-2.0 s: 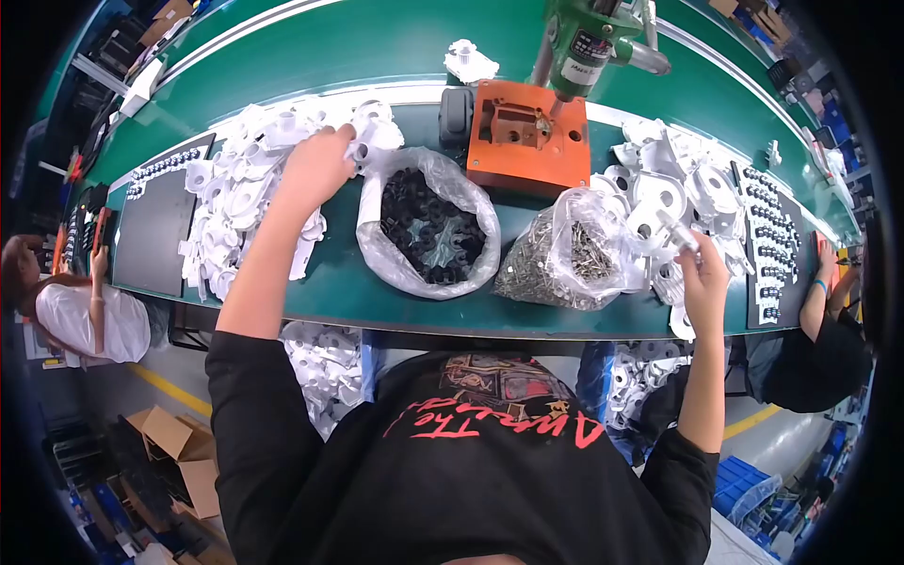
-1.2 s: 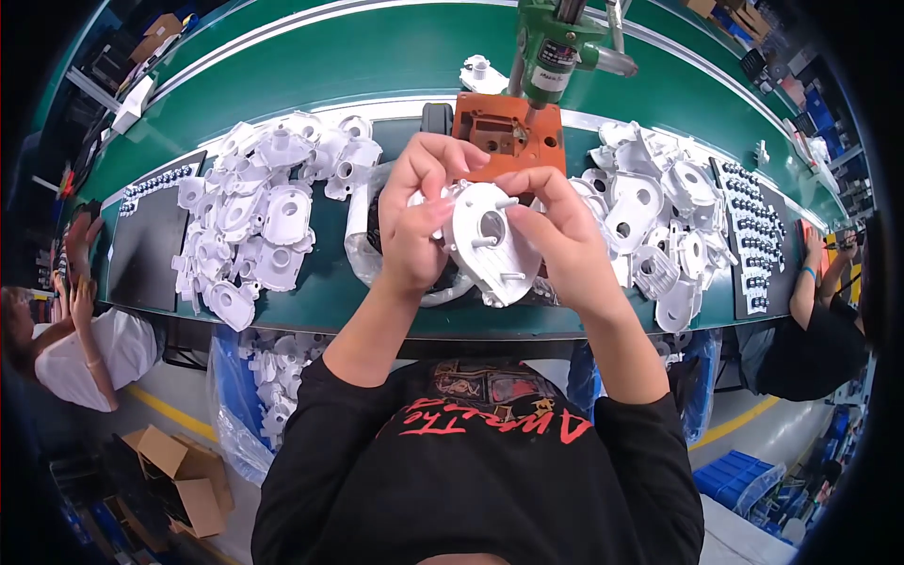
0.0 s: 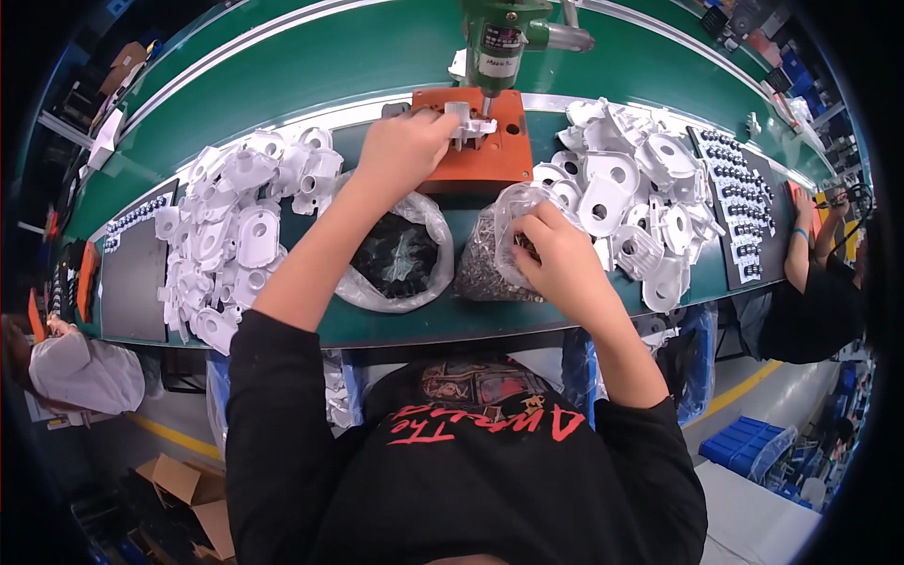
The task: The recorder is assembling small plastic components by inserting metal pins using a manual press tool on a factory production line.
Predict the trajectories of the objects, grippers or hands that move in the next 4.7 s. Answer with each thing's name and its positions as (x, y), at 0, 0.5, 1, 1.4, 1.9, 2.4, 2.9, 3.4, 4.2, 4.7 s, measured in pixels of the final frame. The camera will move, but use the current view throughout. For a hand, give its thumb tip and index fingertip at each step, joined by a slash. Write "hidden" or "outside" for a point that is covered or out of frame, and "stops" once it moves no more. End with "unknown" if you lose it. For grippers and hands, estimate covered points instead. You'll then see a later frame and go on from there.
small black plastic wheel: hidden hidden hidden hidden hidden (455, 90) (484, 120) stops
small metal pin: hidden hidden hidden hidden hidden (518, 230) (540, 220) (616, 175) (511, 125) (493, 116)
left hand: (438, 140)/(441, 130) (455, 141)/(456, 126) (442, 176)/(438, 162) (415, 281)/(392, 281) (401, 293)/(386, 290) (451, 87)/(442, 89) (488, 108)/(481, 105) (484, 116)/(486, 104) (464, 165)/(456, 141) (481, 182)/(466, 143)
right hand: (521, 247)/(521, 231) (522, 252)/(515, 234) (521, 247)/(522, 238) (524, 240)/(517, 231) (536, 231)/(524, 223) (535, 235)/(521, 224) (550, 233)/(537, 219) (625, 184)/(622, 165) (521, 116)/(519, 113) (496, 114)/(500, 113)

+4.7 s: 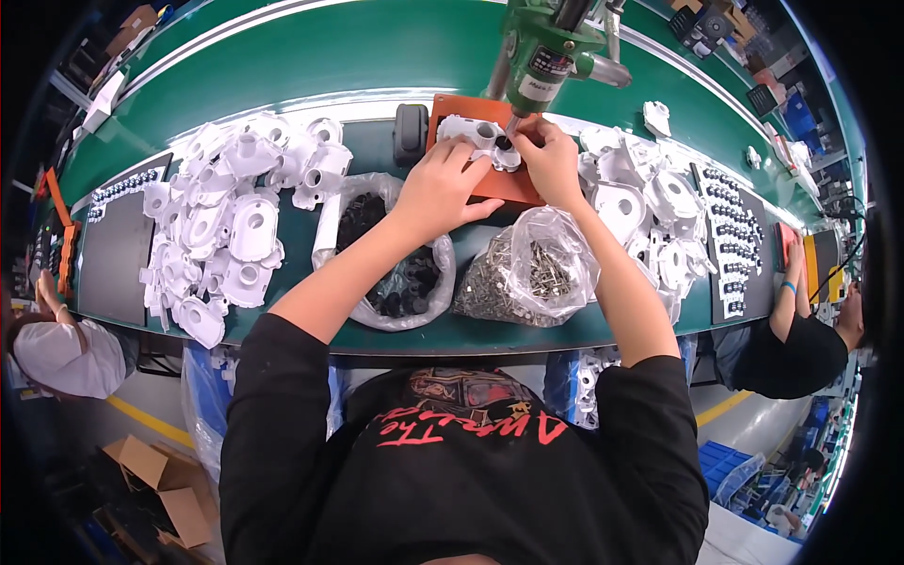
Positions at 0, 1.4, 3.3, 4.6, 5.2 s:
white plastic housing with tube socket: (479, 140) (475, 140) (493, 139) (357, 52) (386, 46)
metal press lever with red grip: (613, 31) (613, 31) (702, 93) (614, 37) (614, 37)
left hand: (491, 199)/(483, 158) (491, 198)/(486, 158) (488, 146)/(471, 110) (293, 132)/(280, 117) (376, 45)/(378, 60)
right hand: (514, 131)/(517, 130) (527, 157)/(512, 138) outside (654, 324)/(656, 331) (653, 334)/(652, 341)

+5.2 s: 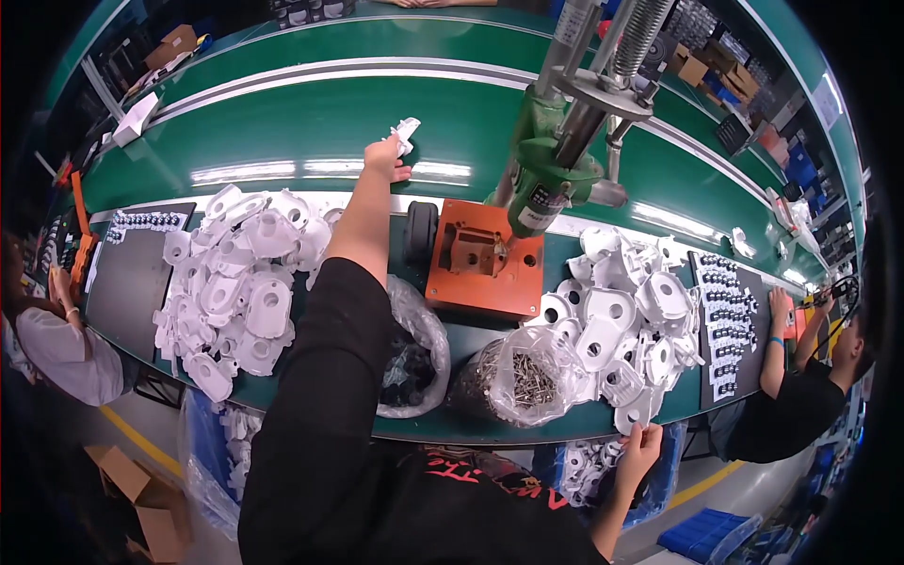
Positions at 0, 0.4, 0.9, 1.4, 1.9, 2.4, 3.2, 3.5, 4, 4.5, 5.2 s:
white plastic housing with tube socket: (404, 134) (414, 149) (429, 160) (436, 162) (593, 244) stops
white plastic housing with tube socket: (268, 305) (268, 305) (268, 305) (268, 305) (268, 305) (275, 298) (436, 405) (466, 441) (464, 432) (462, 281) (478, 250)
white plastic cover plate: (634, 411) (635, 408) (635, 409) (636, 410) (657, 408) (665, 395) (564, 405) (485, 441) hidden hidden hidden
left hand: (395, 131)/(396, 144) (403, 156)/(390, 134) (423, 155)/(414, 139) (425, 155)/(409, 138) (303, 200)/(301, 181) (292, 326)/(280, 300) (389, 401)/(378, 360) (451, 436)/(434, 397) (443, 431)/(456, 402) (433, 288)/(435, 272) (455, 252)/(461, 238)
right hand: (638, 423)/(637, 430) (638, 419)/(638, 425) (637, 420)/(637, 424) (638, 421)/(639, 424) (677, 416)/(669, 414) (683, 409)/(678, 398) (592, 396)/(619, 337) (528, 466)/(485, 398) (501, 444)/(474, 405) (524, 381)/(525, 362) (521, 385)/(517, 366)

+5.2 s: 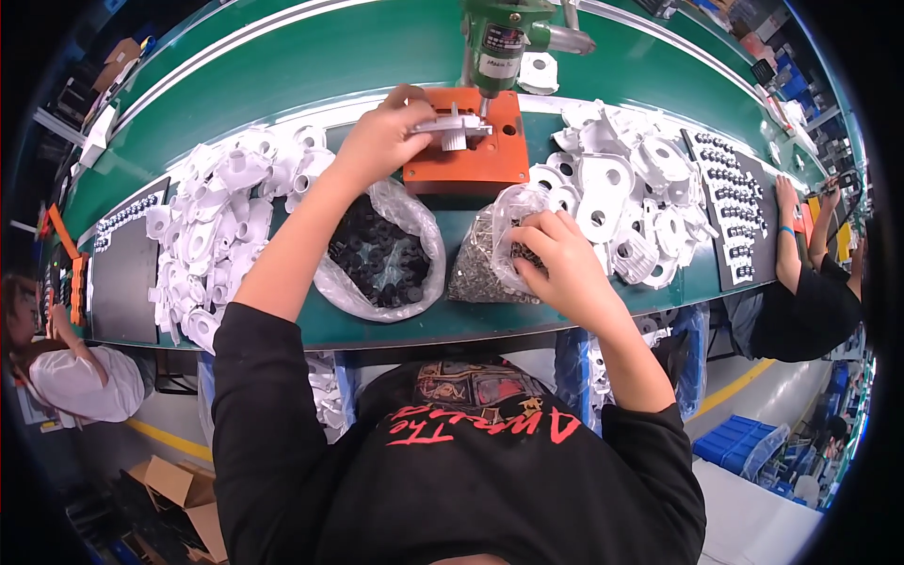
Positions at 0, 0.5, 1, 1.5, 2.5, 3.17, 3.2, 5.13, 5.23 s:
white plastic housing with tube socket: (452, 127) (438, 127) (453, 131) (453, 131) (453, 131) (457, 124) (457, 124) (467, 115) (449, 113)
small black plastic wheel: hidden hidden hidden (414, 260) (480, 121) (481, 119) (481, 119) (481, 119) (472, 114)
small metal pin: hidden hidden hidden (524, 230) (505, 115) (486, 119) (485, 119) hidden hidden
left hand: (428, 133)/(431, 118) (430, 107)/(429, 106) (442, 121)/(435, 96) (410, 274)/(406, 256) (479, 118)/(462, 112) (459, 155)/(455, 124) (462, 158)/(456, 127) (463, 134)/(455, 108) (457, 129)/(447, 108)
right hand: (524, 260)/(515, 237) (522, 260)/(513, 238) (521, 258)/(515, 241) (532, 233)/(531, 224) (510, 112)/(508, 111) (488, 117)/(492, 114) (488, 118)/(492, 115) outside outside

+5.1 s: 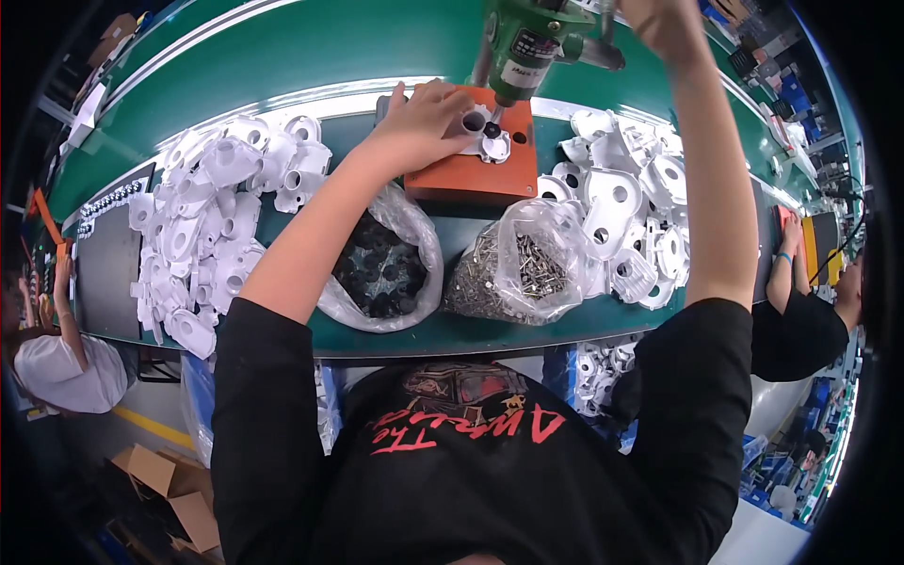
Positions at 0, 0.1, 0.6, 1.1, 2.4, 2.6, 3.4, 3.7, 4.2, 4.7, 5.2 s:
white plastic housing with tube socket: (476, 130) (459, 128) (322, 61) (631, 75) stops
white plastic housing with tube socket: (302, 133) (302, 133) (298, 145) (295, 156) (451, 201) (451, 207) (488, 218) (461, 130) (457, 135) stops
white plastic cover plate: (610, 210) (610, 210) (610, 210) (618, 190) (482, 219) (482, 223) (494, 236) hidden hidden hidden hidden
metal press lever with red grip: (609, 21) (586, 12) stops
left hand: (461, 138)/(454, 109) (456, 133)/(445, 109) (368, 79)/(355, 63) (308, 171)/(288, 144) (436, 220)/(451, 197) (436, 226)/(451, 204) (447, 241)/(446, 217) (435, 148)/(437, 141) (446, 156)/(442, 138) (351, 253)/(350, 242) (376, 189)/(369, 186)
right hand: outside outside (614, 231)/(590, 203) (623, 196)/(628, 184) (483, 194)/(466, 142) (478, 200)/(459, 150) (539, 243)/(532, 211) (550, 279)/(541, 253) (530, 277)/(530, 262) (533, 275)/(535, 266) (536, 263)/(537, 254)

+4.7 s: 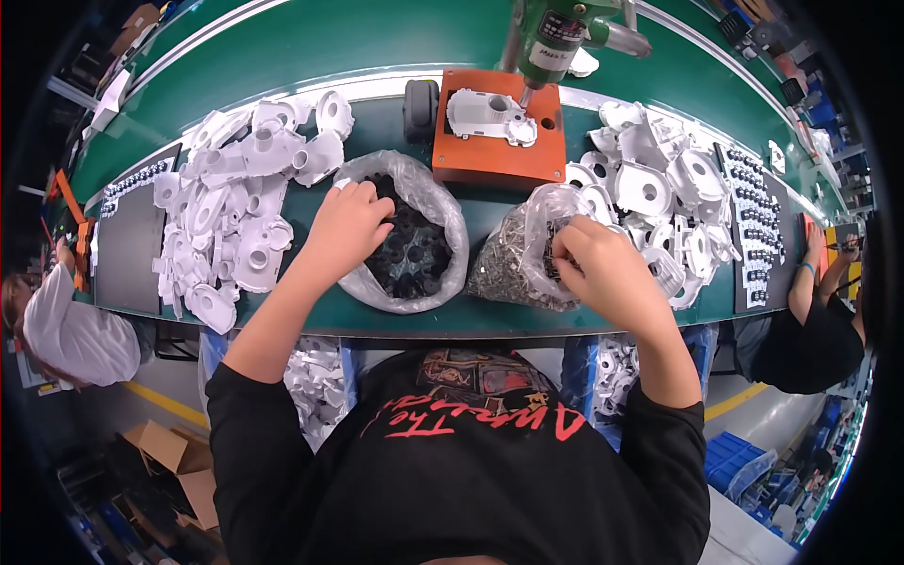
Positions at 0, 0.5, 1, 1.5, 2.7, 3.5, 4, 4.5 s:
white plastic housing with tube socket: (489, 117) (489, 117) (489, 117) (489, 117) (488, 114) (498, 114) (486, 113) (507, 112)
small black plastic wheel: hidden (416, 163) (519, 110) (520, 115) (515, 115) (517, 111) (517, 111) (525, 110)
small metal pin: hidden (557, 239) (584, 227) (562, 122) (519, 112) hidden hidden hidden
metal press lever with red grip: (630, 14) (630, 14) (630, 14) (630, 14) (630, 14) (647, 9) (641, 100) outside
left hand: (382, 229)/(381, 217) (412, 164)/(405, 161) (511, 97)/(509, 94) (517, 107)/(517, 95) (502, 181)/(491, 135) (504, 180)/(494, 135) (503, 181)/(489, 136) (502, 116)/(492, 80)
right hand: (564, 261)/(566, 252) (567, 249)/(568, 240) (588, 235)/(588, 214) (575, 119)/(574, 109) (532, 139)/(521, 113) unknown

